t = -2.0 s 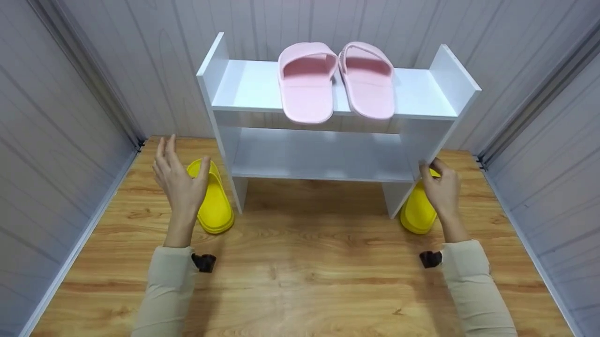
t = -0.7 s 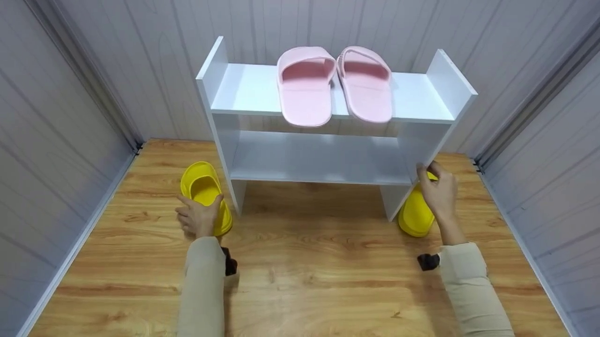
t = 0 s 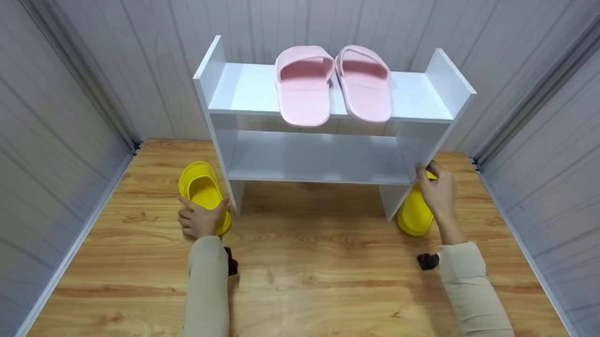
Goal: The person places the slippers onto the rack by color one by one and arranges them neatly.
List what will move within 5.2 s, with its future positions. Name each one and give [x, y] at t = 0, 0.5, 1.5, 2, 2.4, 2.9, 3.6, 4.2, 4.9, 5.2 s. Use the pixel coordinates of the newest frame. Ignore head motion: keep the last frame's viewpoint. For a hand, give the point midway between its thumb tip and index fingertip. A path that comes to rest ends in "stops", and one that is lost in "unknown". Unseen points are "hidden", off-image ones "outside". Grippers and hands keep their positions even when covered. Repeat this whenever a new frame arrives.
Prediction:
yellow slipper: [205, 198] [205, 197] [199, 198] [197, 198] [197, 198] [197, 199] [194, 208] [183, 217] [180, 230] [181, 235]
left hand: [200, 197] [202, 198] [194, 201] [193, 200] [191, 200] [189, 201] [186, 210] [169, 219] [164, 229] [165, 233]

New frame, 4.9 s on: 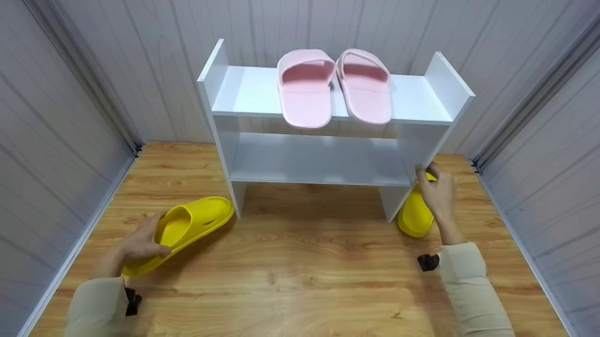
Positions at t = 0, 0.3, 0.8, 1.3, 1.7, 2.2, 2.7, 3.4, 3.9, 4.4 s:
yellow slipper: [182, 231] [183, 236] [205, 239] [232, 231] [252, 222] [268, 205] [265, 188] [268, 172] [272, 166] [273, 163]
left hand: [166, 230] [167, 234] [188, 236] [215, 229] [233, 221] [250, 205] [250, 192] [258, 178] [262, 173] [263, 169]

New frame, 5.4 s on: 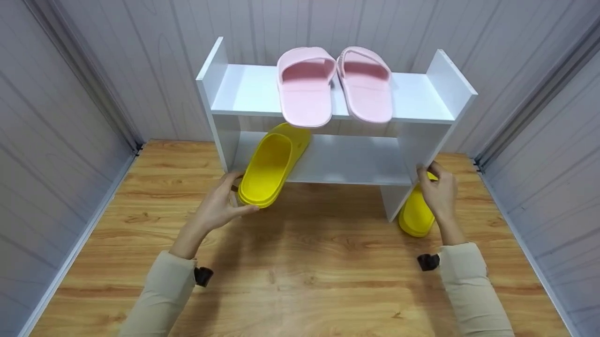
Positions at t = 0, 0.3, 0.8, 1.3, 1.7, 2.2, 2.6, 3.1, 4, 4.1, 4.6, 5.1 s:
yellow slipper: [273, 163] [278, 162] [285, 160] [291, 158] stops
left hand: [250, 189] [259, 188] [270, 185] [280, 185] [283, 181] [238, 155] [227, 152] [228, 157] stops
right hand: [416, 162] [416, 162] [416, 162] [416, 162] [416, 162] [417, 162] [416, 162] [416, 162] [438, 191] [437, 193] [433, 198] [425, 198]

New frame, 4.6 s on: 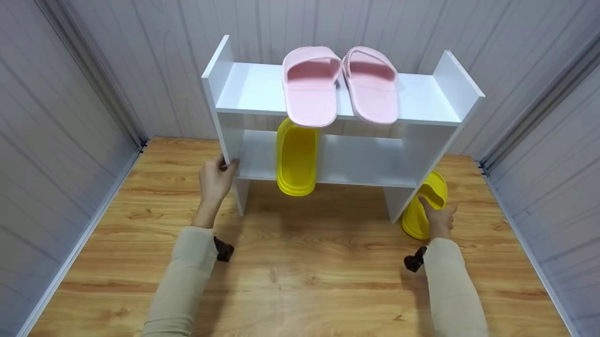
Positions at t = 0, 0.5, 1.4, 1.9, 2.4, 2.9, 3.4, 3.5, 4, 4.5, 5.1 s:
yellow slipper: [424, 205] [425, 205] [426, 206] [430, 209] [432, 213] [439, 217] [447, 222] [448, 224] [450, 237] [447, 248] [424, 241]
right hand: [437, 200] [428, 200] [426, 201] [429, 204] [431, 206] [437, 208] [445, 214] [446, 215] [451, 229] [446, 238] [425, 232]

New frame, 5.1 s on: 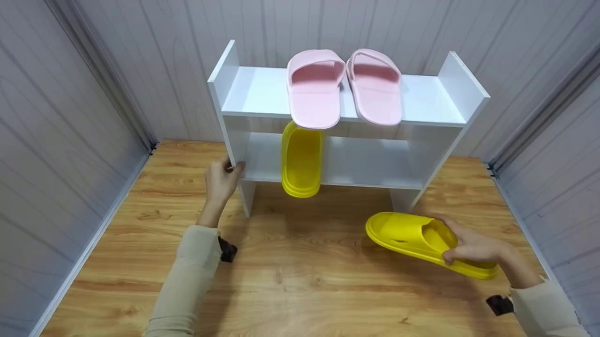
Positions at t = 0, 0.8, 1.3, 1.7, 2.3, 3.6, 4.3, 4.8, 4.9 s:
yellow slipper: [427, 242] [410, 219] [401, 200] [397, 191] [391, 181] [389, 171] stops
right hand: [431, 235] [419, 217] [411, 202] [404, 195] [394, 184] [390, 177] [418, 189] [420, 200] [417, 199]

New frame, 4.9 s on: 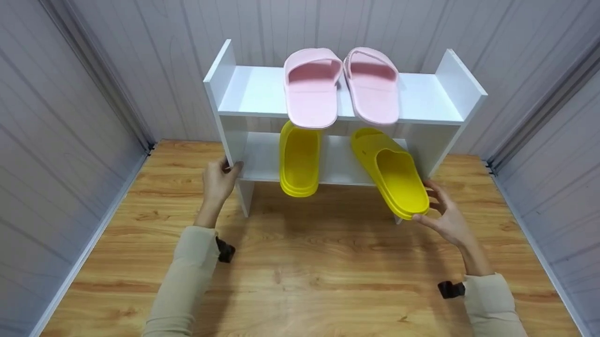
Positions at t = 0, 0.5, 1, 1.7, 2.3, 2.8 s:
yellow slipper: [391, 172] [381, 170] [369, 166] [361, 162] stops
right hand: [416, 197] [402, 195] [386, 193] [371, 191] stops

